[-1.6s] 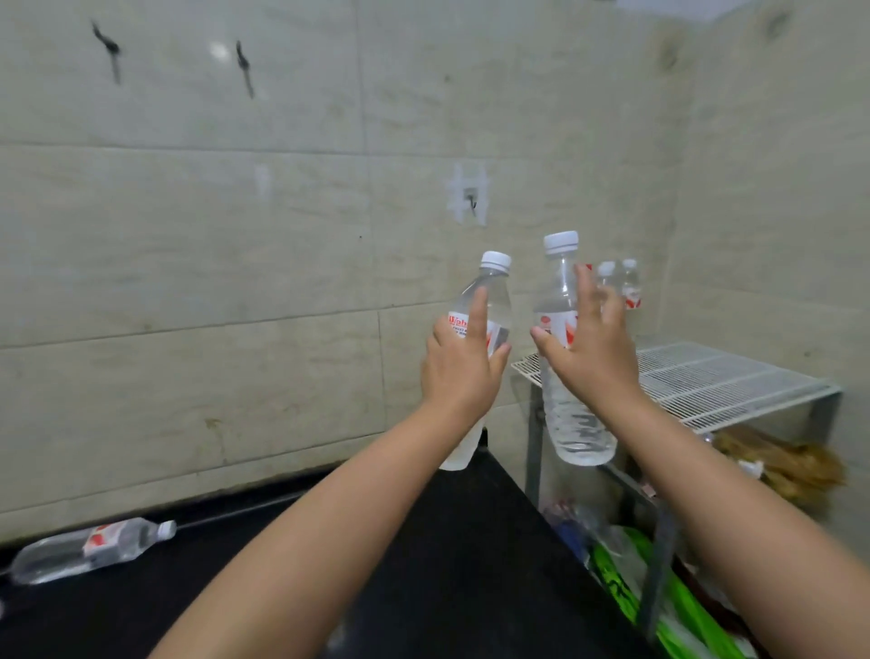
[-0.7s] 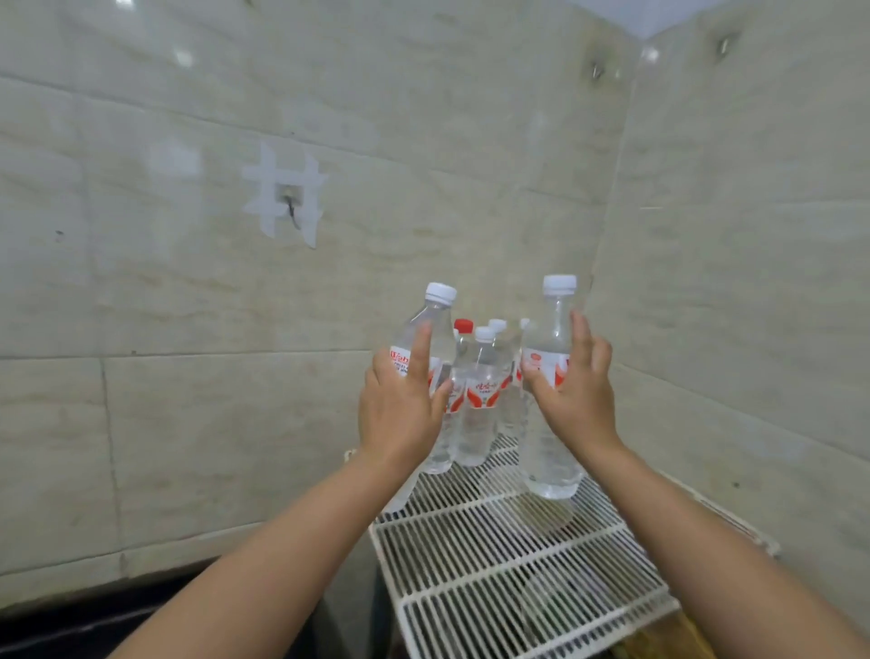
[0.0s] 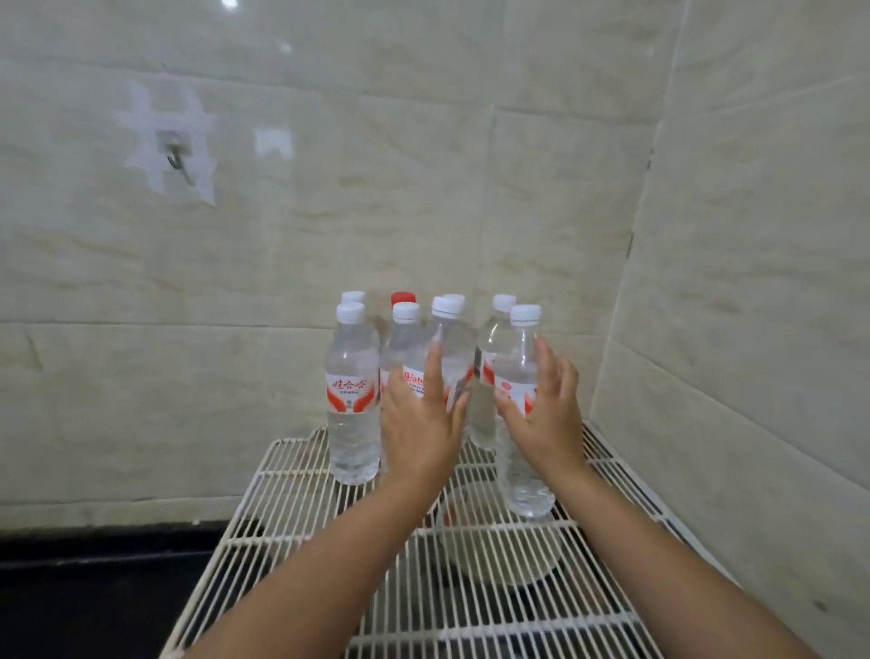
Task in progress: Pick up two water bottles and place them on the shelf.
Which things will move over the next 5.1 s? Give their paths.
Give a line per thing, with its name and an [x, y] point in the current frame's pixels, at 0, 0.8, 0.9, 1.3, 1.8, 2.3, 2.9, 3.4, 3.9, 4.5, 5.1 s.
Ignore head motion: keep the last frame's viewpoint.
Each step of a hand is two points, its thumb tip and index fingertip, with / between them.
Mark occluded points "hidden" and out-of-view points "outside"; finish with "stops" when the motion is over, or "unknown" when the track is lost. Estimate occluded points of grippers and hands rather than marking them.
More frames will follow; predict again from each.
clear water bottle with white cap: [435, 401] [448, 425] [447, 425] [449, 428] [460, 434] [476, 435] [484, 418] [461, 403] stops
clear water bottle with white cap: [522, 412] [540, 422] [541, 423] [543, 429] [537, 434] [546, 432] [541, 413] [512, 404] [512, 403] [513, 398] [508, 392]
left hand: [470, 389]/[436, 345] [476, 393]/[433, 330] [469, 376]/[434, 316] [464, 336]/[467, 305] [488, 352]/[489, 307] [506, 343]/[477, 321] [507, 332]/[483, 301] [484, 321]/[463, 291] [479, 326]/[465, 296] [427, 399]/[423, 361] [434, 465]/[422, 401]
right hand: [493, 392]/[534, 337] [537, 393]/[562, 338] [540, 372]/[560, 320] [548, 344]/[535, 315] [528, 344]/[516, 319] [532, 346]/[548, 357] [529, 326]/[550, 324] [508, 315]/[517, 296] [502, 321]/[508, 301] [483, 404]/[521, 378] [488, 429]/[519, 410]

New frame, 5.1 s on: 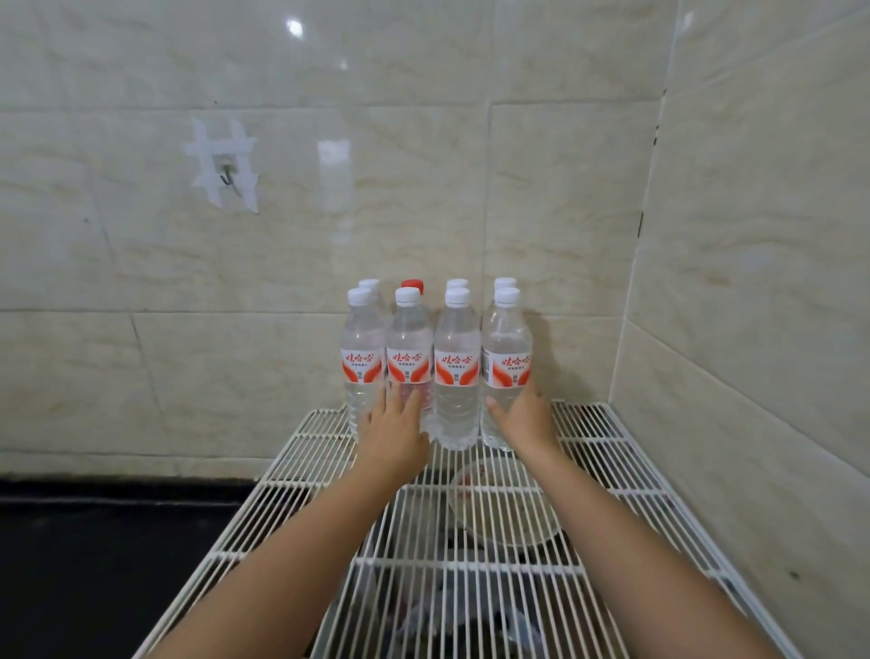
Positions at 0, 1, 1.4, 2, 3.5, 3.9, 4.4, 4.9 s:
left hand: [428, 427]/[421, 372] outside unknown
right hand: [484, 400]/[519, 385] outside outside outside outside outside outside outside

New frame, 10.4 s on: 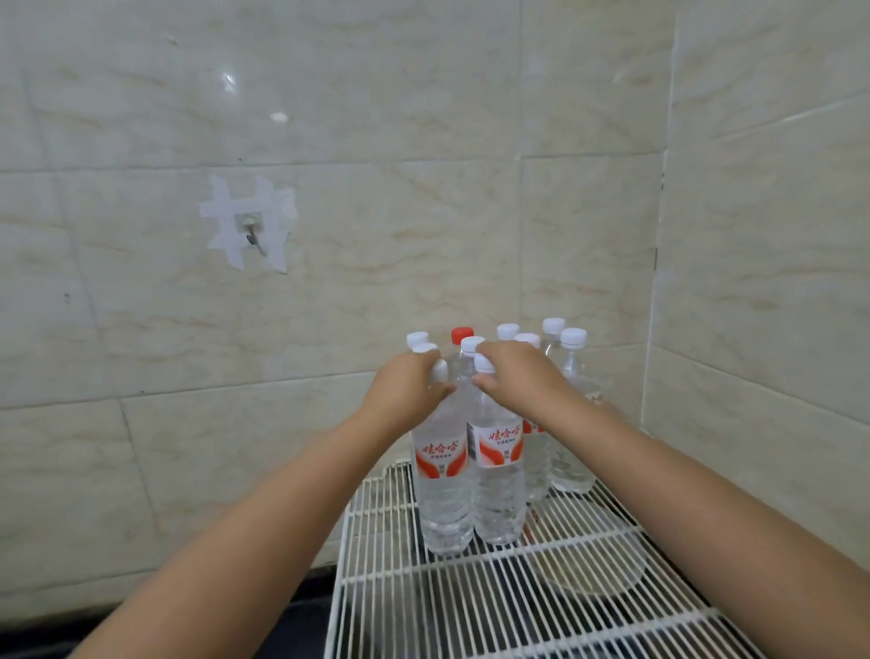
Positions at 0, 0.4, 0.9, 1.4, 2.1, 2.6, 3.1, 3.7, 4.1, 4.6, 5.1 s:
clear water bottle with white cap: [498, 448] [518, 459] stops
left hand: [449, 376]/[434, 357] [358, 414]/[358, 397] outside unknown
right hand: [472, 374]/[474, 355] [428, 402]/[428, 361] outside unknown

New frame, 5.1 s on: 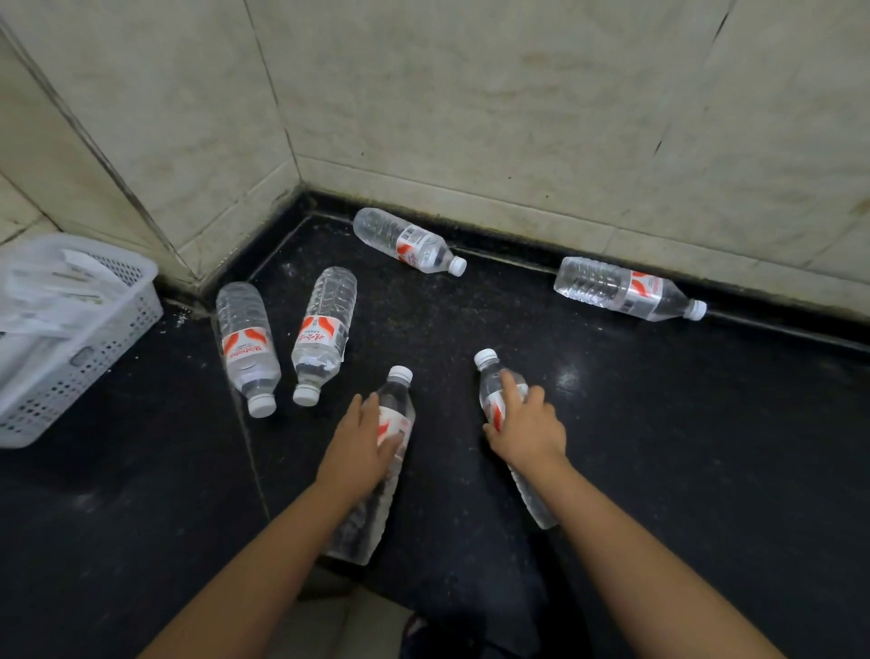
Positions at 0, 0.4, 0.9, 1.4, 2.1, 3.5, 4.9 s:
clear water bottle with white cap: [377, 465] [363, 457] [439, 445] outside hidden hidden hidden
clear water bottle with white cap: [515, 435] [517, 437] [560, 440] outside hidden hidden hidden
left hand: [397, 429]/[373, 387] [398, 439]/[360, 384] [475, 426]/[444, 365] outside unknown
right hand: [481, 424]/[503, 369] [483, 420]/[503, 363] [526, 411]/[557, 354] outside unknown

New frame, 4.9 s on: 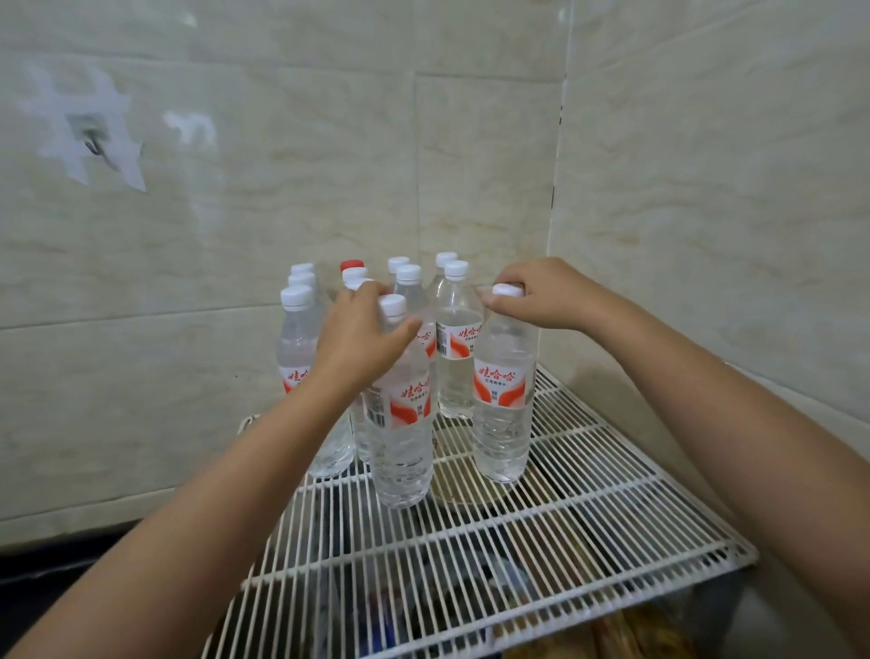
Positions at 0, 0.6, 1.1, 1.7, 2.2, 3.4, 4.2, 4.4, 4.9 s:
clear water bottle with white cap: [398, 404] [443, 373] [433, 364] [435, 362] [436, 369] hidden hidden hidden hidden
clear water bottle with white cap: [503, 386] [512, 373] [482, 357] [484, 355] [488, 353] hidden hidden hidden hidden
left hand: [417, 314]/[388, 287] [451, 290]/[436, 283] [442, 286]/[428, 280] [445, 293]/[436, 260] [290, 380]/[275, 376] unknown
right hand: [477, 292]/[496, 303] [490, 291]/[495, 274] [469, 286]/[464, 263] [468, 285]/[461, 259] [365, 266]/[364, 257] unknown

